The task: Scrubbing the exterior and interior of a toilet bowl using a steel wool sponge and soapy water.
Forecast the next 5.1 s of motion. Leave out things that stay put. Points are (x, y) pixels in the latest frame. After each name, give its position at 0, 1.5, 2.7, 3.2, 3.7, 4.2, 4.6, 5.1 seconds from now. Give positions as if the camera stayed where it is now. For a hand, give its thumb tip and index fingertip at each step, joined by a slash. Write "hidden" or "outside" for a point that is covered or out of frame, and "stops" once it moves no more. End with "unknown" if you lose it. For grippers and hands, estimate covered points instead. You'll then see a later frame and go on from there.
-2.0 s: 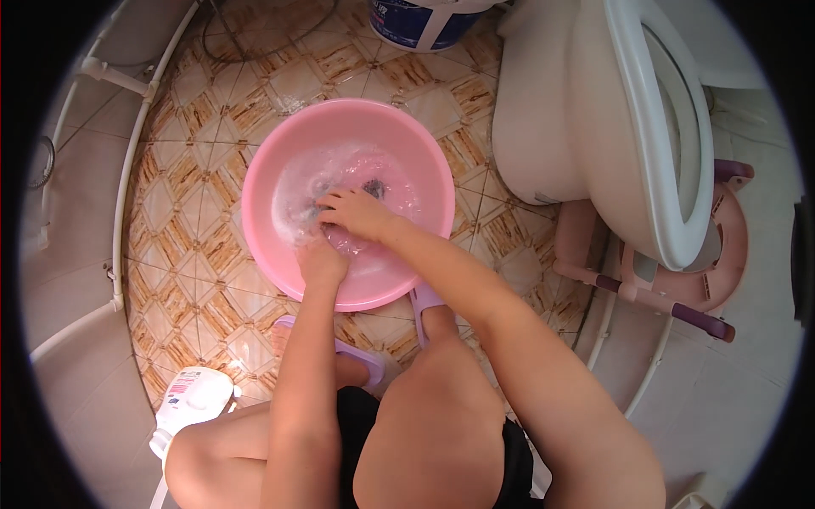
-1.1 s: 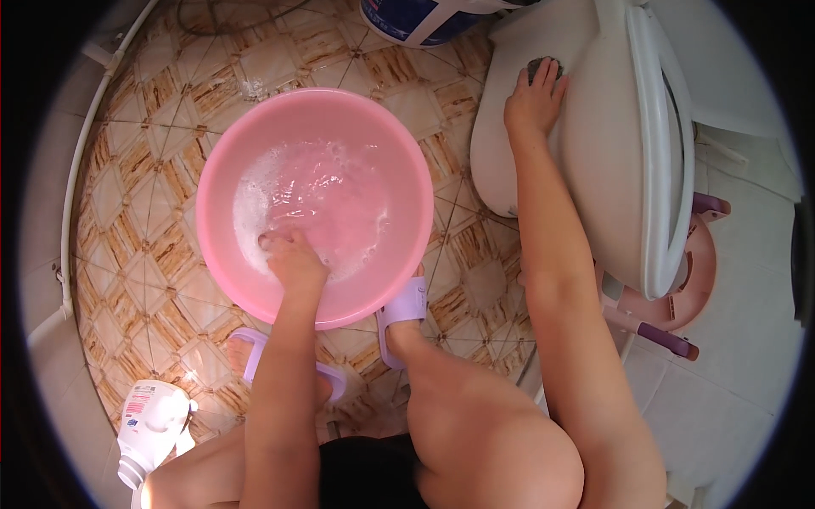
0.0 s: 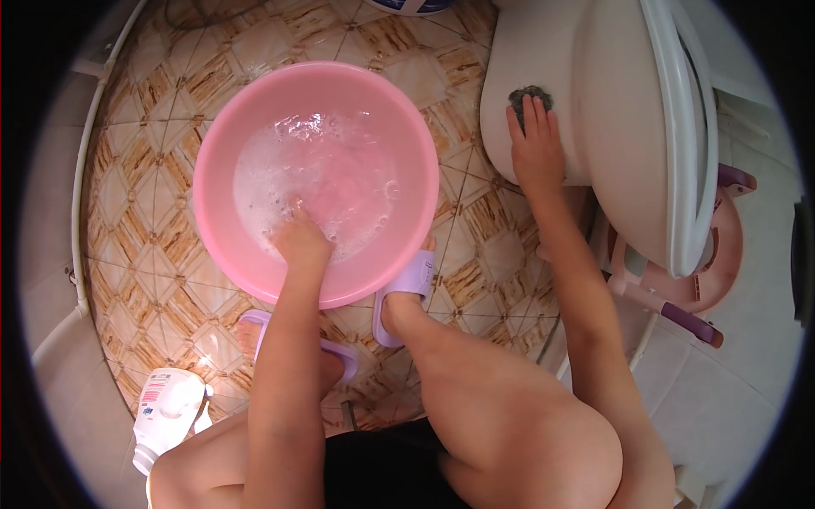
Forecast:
gray steel wool scrubber: (530, 102) (505, 80) (574, 192) (563, 193) (555, 192) (512, 157) (509, 138) (531, 92)
left hand: (323, 243)/(289, 198) (321, 246)/(291, 202) (321, 240)/(292, 216) (323, 242)/(300, 223) (323, 240)/(296, 214) (324, 242)/(296, 216) (325, 238)/(295, 209) (325, 238)/(296, 204)
right hand: (520, 136)/(515, 110) (489, 111)/(490, 98) (572, 210)/(571, 197) (564, 191)/(575, 186) (564, 189)/(582, 184) (517, 182)/(514, 154) (506, 172)/(503, 156) (516, 135)/(519, 119)

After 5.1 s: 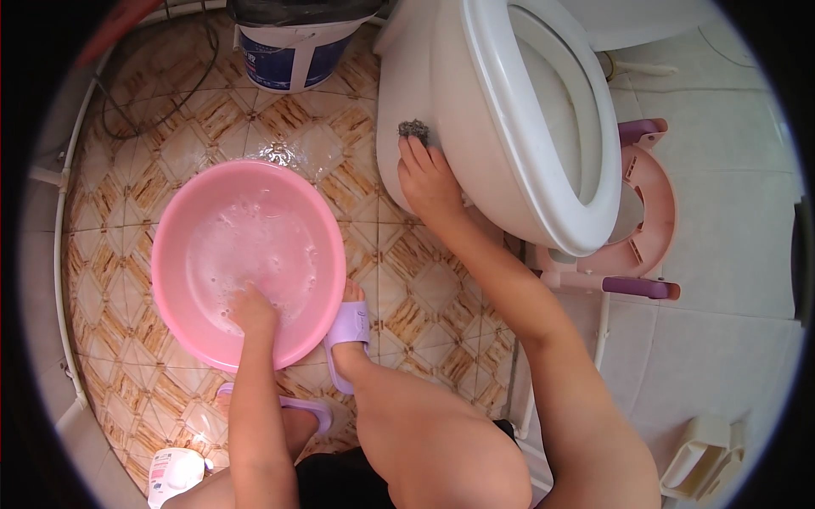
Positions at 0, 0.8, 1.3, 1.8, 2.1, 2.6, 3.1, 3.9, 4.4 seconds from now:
gray steel wool scrubber: (414, 131) (424, 252) (448, 291) (424, 293) (366, 270) (252, 258) (405, 181) (386, 139) (393, 121)
left hand: (277, 308)/(246, 283) (276, 295)/(263, 271) (271, 293)/(270, 277) (192, 310)/(173, 275) (190, 313)/(159, 291) (190, 311)/(165, 297) (187, 316)/(163, 301) (272, 283)/(250, 248) (281, 303)/(253, 251)
right hand: (410, 174)/(410, 159) (431, 255)/(422, 245) (447, 290)/(439, 274) (440, 284)/(425, 267) (376, 255)/(356, 241) (268, 286)/(249, 272) (399, 206)/(389, 183) (390, 155)/(390, 142) (393, 136)/(395, 128)

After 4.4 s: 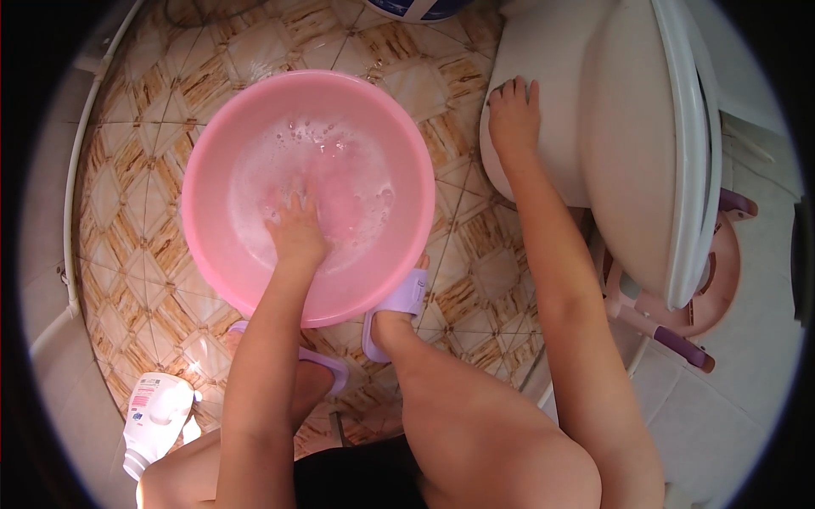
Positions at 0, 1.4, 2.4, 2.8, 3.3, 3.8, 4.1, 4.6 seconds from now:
gray steel wool scrubber: (507, 89) (536, 142) (589, 305) (516, 314) (546, 326) (541, 279) (321, 210) (330, 182)
pink plastic basin: (308, 199) (308, 199) (308, 199) (311, 208) (329, 236) (324, 226) (322, 213) (325, 201)
left hand: (326, 245)/(310, 180) (324, 245)/(310, 186) (268, 216)/(259, 179) (198, 218)/(207, 182) (267, 187)/(282, 131) (222, 154)/(229, 87) (246, 210)/(249, 146) (214, 200)/(201, 177)
right hand: (502, 105)/(506, 97) (522, 173)/(522, 153) (592, 295)/(591, 277) (520, 302)/(518, 287) (553, 314)/(552, 301) (537, 270)/(532, 243) (327, 215)/(310, 195) (339, 203)/(329, 183)

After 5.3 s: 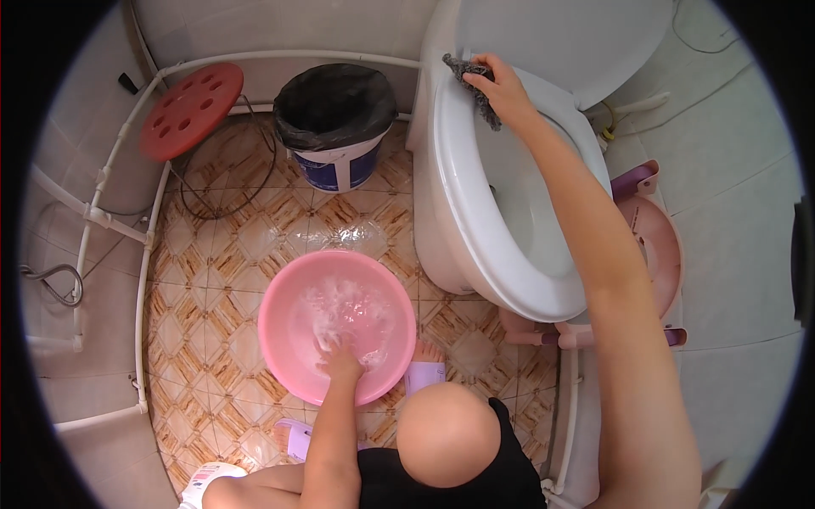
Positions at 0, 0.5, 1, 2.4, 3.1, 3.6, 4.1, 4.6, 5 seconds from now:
gray steel wool scrubber: (474, 81) (452, 182) (434, 153) (577, 170) (578, 141) (584, 258) (433, 196) (605, 258) (318, 320)
left hand: (367, 370)/(345, 330) (361, 368)/(339, 339) (358, 370)/(339, 342) (360, 368)/(338, 342) (356, 370)/(334, 343) (354, 362)/(334, 336) (335, 357)/(318, 333) (269, 329)/(265, 300) (285, 337)/(280, 308)
right hand: (459, 77)/(464, 67) (460, 195)/(443, 184) (436, 164)/(428, 153) (578, 134)/(585, 133) (565, 107)/(572, 99) (577, 247)/(583, 241) (429, 228)/(435, 215) (591, 257)/(598, 248) (326, 331)/(323, 316)

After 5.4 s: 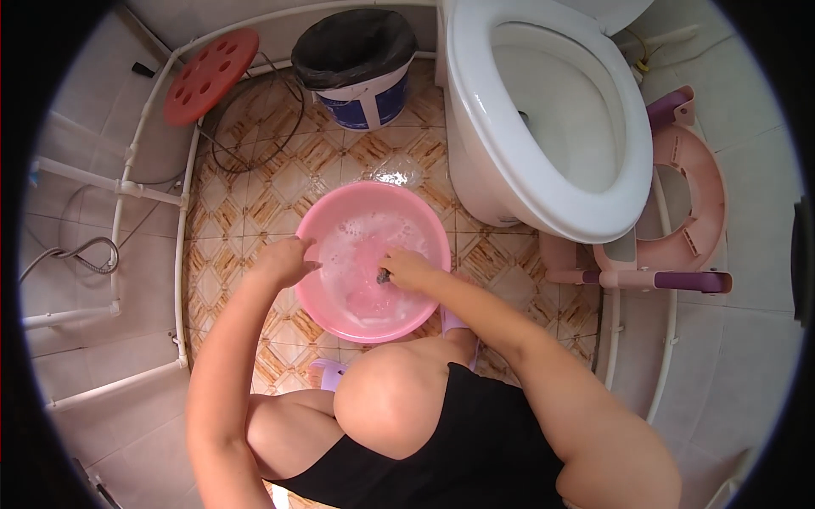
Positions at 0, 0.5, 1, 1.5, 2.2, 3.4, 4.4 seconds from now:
gray steel wool scrubber: (383, 275) (472, 100) (462, 33) (628, 175) (607, 99) (635, 149) (531, 195)
white toilet seat: (553, 112) (553, 112) (553, 112) (553, 112) (553, 112) (550, 104) (624, 33)
left hand: (319, 266)/(313, 239) (335, 263)/(329, 237) (322, 261)/(315, 235) (335, 242)/(334, 217) (538, 230)/(547, 167) (528, 221)/(549, 169) (615, 20)/outside
right hand: (389, 279)/(381, 273) (474, 112)/(479, 90) (470, 42)/(453, 29) (626, 190)/(619, 172) (601, 105)/(608, 97) (625, 155)/(630, 144) (535, 210)/(548, 193)

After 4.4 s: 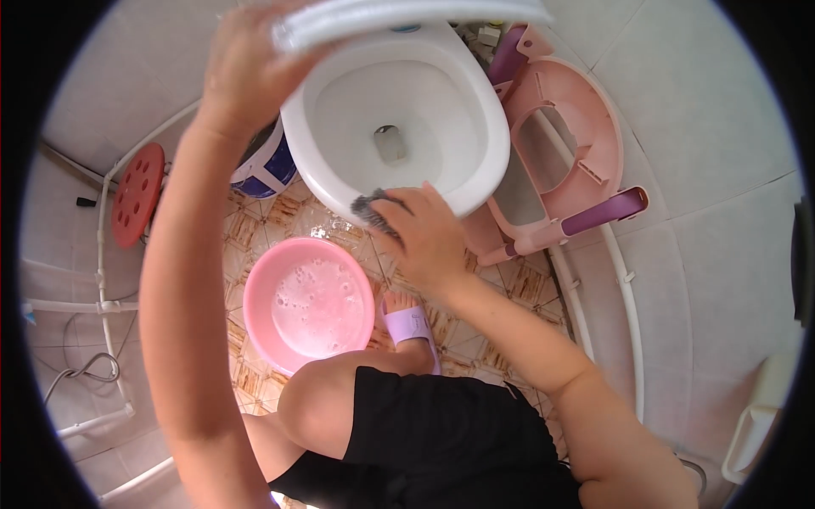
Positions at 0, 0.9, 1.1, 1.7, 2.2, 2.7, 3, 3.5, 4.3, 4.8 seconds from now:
gray steel wool scrubber: (378, 211) (475, 175) (475, 93) (415, 53) (407, 58) (440, 59) (423, 55) (484, 157) (460, 186) (456, 76)
right hand: (389, 222)/(393, 202) (473, 172)/(473, 158) (473, 100)/(471, 90) (423, 54)/(412, 46) (387, 61)/(378, 51) (383, 55)/(376, 45) (424, 54)/(426, 40) (483, 155)/(481, 151) (463, 185)/(472, 184) (458, 76)/(457, 72)

